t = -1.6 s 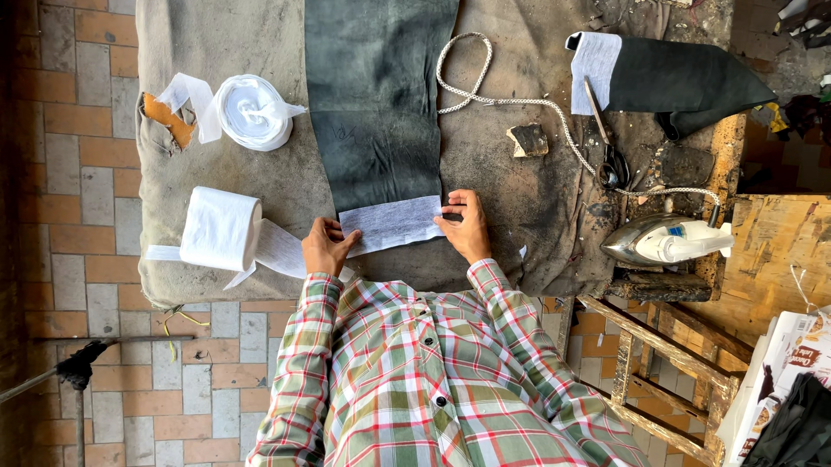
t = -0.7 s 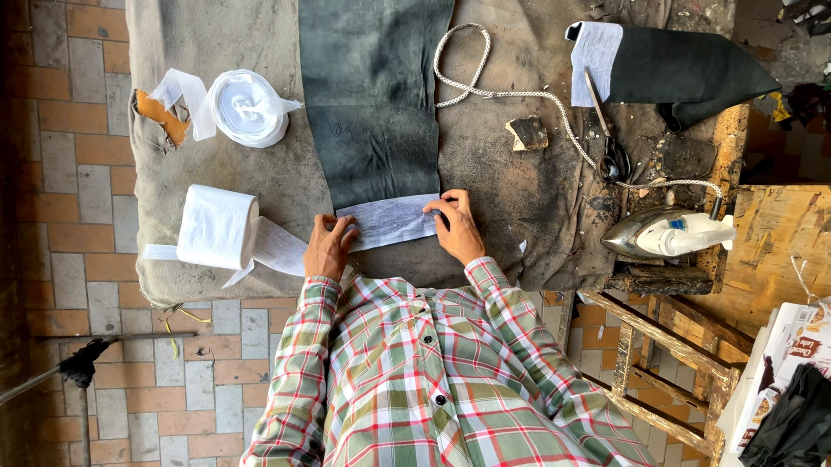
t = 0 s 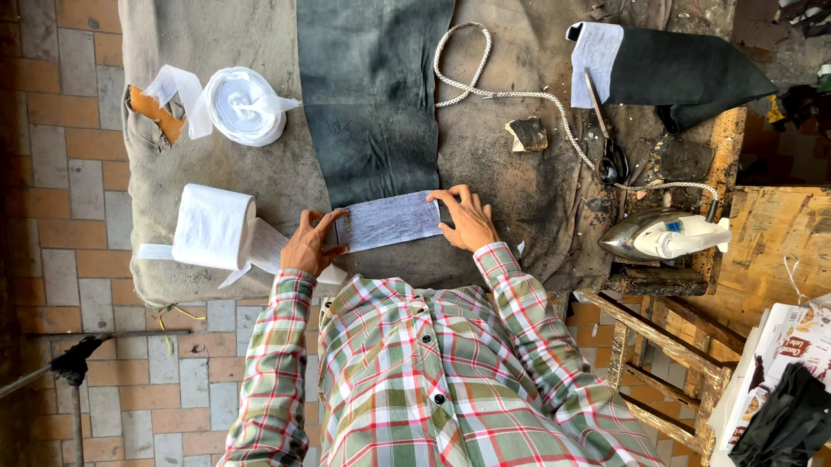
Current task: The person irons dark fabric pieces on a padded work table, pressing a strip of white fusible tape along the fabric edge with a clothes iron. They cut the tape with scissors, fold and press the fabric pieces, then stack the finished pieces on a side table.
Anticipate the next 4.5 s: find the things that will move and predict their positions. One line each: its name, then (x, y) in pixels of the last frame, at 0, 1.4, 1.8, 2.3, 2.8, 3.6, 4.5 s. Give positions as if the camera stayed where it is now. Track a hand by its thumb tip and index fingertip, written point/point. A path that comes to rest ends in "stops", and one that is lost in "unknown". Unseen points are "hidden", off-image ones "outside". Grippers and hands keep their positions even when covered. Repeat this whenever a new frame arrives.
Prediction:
white fusible tape strip: (390, 221) (386, 222) (369, 230) stops
clothes iron: (663, 239) (663, 239) (663, 239) (663, 239) (663, 239) (607, 253) (425, 222)
left hand: (346, 252)/(344, 211) (352, 246)/(341, 211) (442, 227)/(437, 189) (355, 230)/(340, 200) (355, 224)/(340, 193) (302, 207)/(312, 184) (314, 205)/(332, 191)
right hand: (443, 229)/(432, 197) (417, 246)/(410, 205) (426, 246)/(424, 206) (423, 247)/(414, 208) (468, 235)/(466, 196) (597, 257)/(622, 247) (426, 261)/(456, 237)

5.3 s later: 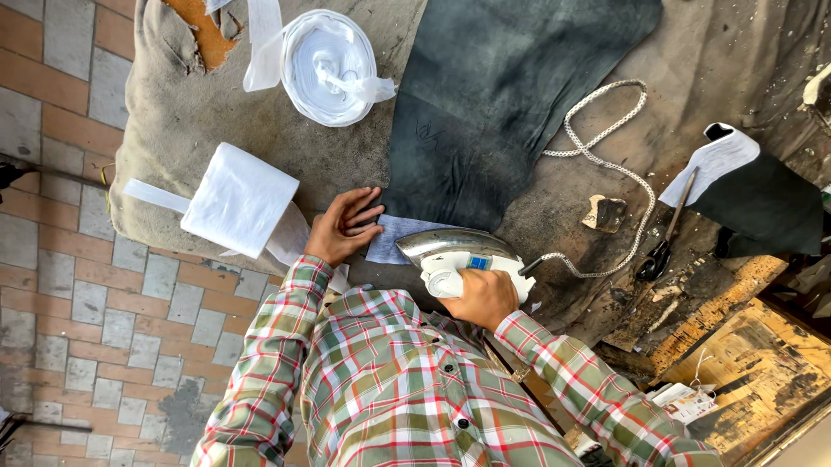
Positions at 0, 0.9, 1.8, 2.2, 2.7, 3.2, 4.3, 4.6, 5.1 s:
clothes iron: (461, 262) (455, 250) (428, 239) (431, 246) (433, 246) (430, 236) (402, 271) (403, 277) (399, 268)
left hand: (374, 232)/(369, 192) (382, 208)/(392, 180) (382, 183)/(408, 157) (413, 198)/(406, 164) (408, 198)/(403, 189) (412, 166)/(403, 154) (401, 178)/(392, 166) (394, 187)/(390, 170) (386, 173)/(380, 155)
right hand: (435, 290)/(457, 285) (436, 242)/(462, 230) (418, 238)/(445, 221) (417, 264)/(436, 251) (415, 271)/(443, 271) (439, 250)/(450, 239) (396, 278)/(403, 276) (388, 290)/(394, 294) (384, 282)/(391, 280)

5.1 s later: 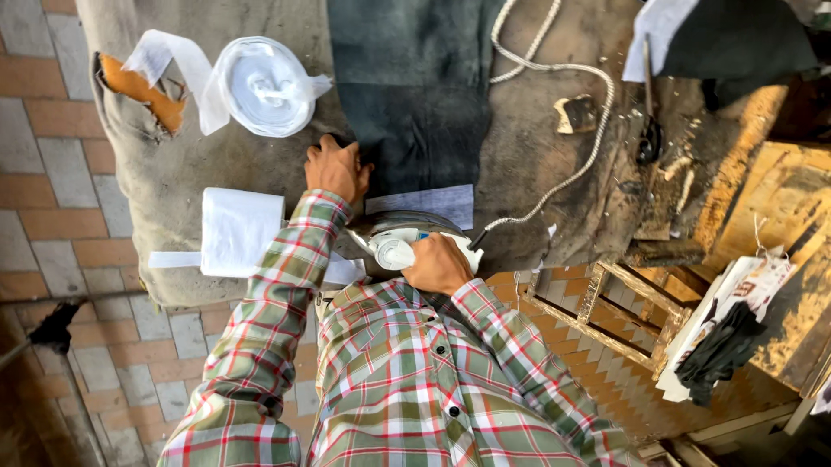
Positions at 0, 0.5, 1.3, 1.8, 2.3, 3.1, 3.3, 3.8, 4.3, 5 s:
clothes iron: (413, 241) (462, 212) (468, 215) (489, 214) (411, 217) (387, 211) (385, 210) (407, 219) (458, 254) (470, 203)
left hand: (370, 168)/(358, 155) (372, 162)/(358, 148) (371, 188)/(362, 169) (383, 161)/(372, 139) (383, 169)/(371, 157) (313, 179)/(292, 175) (313, 178)/(292, 174) (352, 172)/(331, 163) (350, 145)/(327, 139) (359, 177)/(339, 164)
right hand: (410, 266)/(415, 261) (466, 228)/(472, 221) (475, 236)/(482, 233) (479, 231)/(497, 212) (395, 244)/(411, 223) (327, 252)/(356, 245) (326, 254)/(358, 246) (359, 246)/(381, 230) (412, 263)/(437, 244) (448, 228)/(474, 216)

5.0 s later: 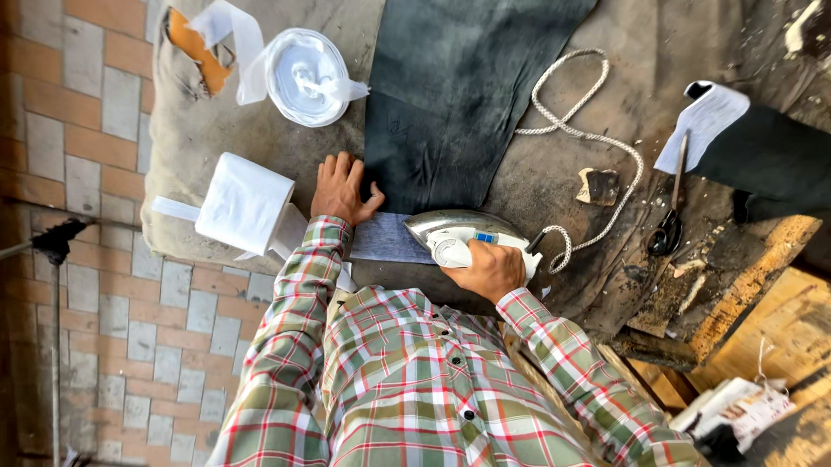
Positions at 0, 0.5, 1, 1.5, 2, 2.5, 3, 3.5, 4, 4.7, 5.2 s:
white fusible tape strip: (390, 239) (390, 239) (390, 239) (437, 242) hidden hidden hidden hidden outside hidden outside
dark fabric piece: (454, 91) (454, 91) (454, 91) (454, 87) (465, 243) (533, 333) (539, 382) (550, 383) (542, 418) outside (579, 421)
clothes iron: (467, 243) (465, 241) (594, 298) (672, 291) (696, 336) stops
left hand: (374, 186)/(359, 169) (367, 177)/(353, 162) (397, 217)/(394, 183) (405, 210)/(408, 196) (421, 269)/(436, 254) (420, 271)/(439, 243) (459, 277)/(470, 256) (442, 292)/(452, 271) (423, 295)/(432, 276) (529, 417)/(571, 413) (449, 260)/(472, 235)
right hand: (442, 260)/(471, 257) (432, 253)/(463, 246) (568, 301)/(599, 287) (662, 292)/(698, 276) (480, 239)/(503, 194) (581, 300)/(593, 273) (533, 303)/(544, 251) (590, 283)/(603, 269) (599, 334)/(596, 318) (615, 373)/(746, 382) (693, 407)/(712, 410)

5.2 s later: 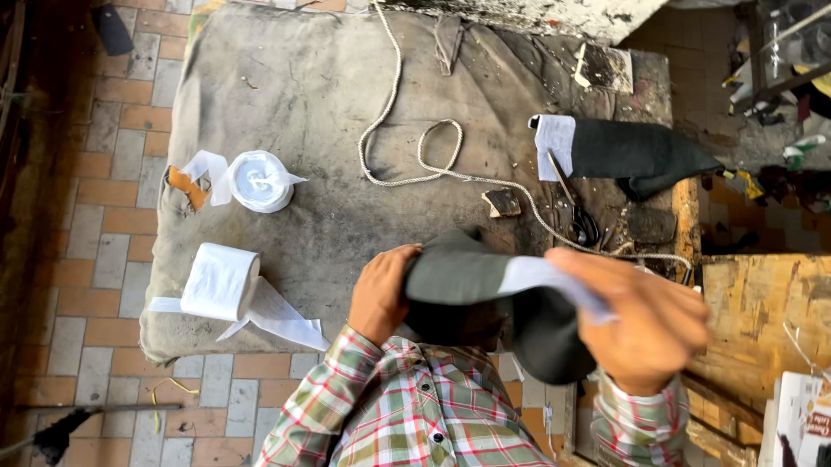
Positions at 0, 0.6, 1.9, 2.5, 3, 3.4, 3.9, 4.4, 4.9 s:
white fusible tape strip: (552, 282) (580, 353) hidden hidden hidden hidden hidden hidden hidden
dark fabric piece: (480, 292) (491, 288) (395, 239) (386, 239) stops
dark fabric piece with white taped edge: (621, 152) (621, 152) (621, 152) (621, 152) (610, 116) (643, 117) (754, 88) (578, 262) (408, 195)
left hand: (408, 292)/(414, 257) (468, 311)/(474, 251) (361, 271)/(353, 242) (267, 258)/(240, 254) (216, 276)/(208, 273) (246, 267)/(237, 269) (418, 252)/(398, 215) (442, 271)/(427, 227) (257, 215)/(268, 170)
right hand: (587, 269)/(587, 254) (608, 345)/(597, 293) (484, 296)/(491, 270) (533, 210)/(540, 202) (528, 131)/(557, 123) (616, 86)/(621, 90) outside (742, 81)/(727, 90) (735, 134)/(708, 137)

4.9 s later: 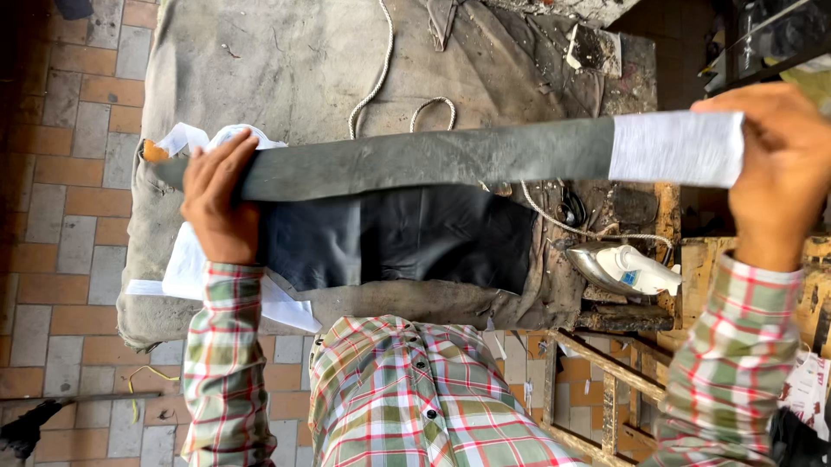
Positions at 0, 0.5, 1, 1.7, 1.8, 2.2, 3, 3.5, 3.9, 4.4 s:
dark fabric piece with white taped edge: (441, 158) (381, 224) (385, 225) (385, 227) (392, 229) (454, 242) (460, 243) (457, 243) (443, 239) hidden
left hand: (246, 192)/(258, 144) (300, 281)/(325, 248) (309, 294)/(316, 252) (323, 302)/(316, 255) (329, 302)/(321, 256) (362, 285)/(353, 243) (327, 215)/(292, 189) (329, 212)/(305, 192) (330, 192)/(311, 185) (326, 175)/(326, 186)
right hand: (727, 114)/(702, 116) (527, 261)/(520, 252) (509, 254)/(514, 244) (515, 234)/(520, 246) (524, 238)/(529, 251) (597, 257)/(599, 263) (613, 261)/(619, 268) (608, 259)/(615, 268) (573, 244)/(582, 237) (378, 213)/(399, 203)

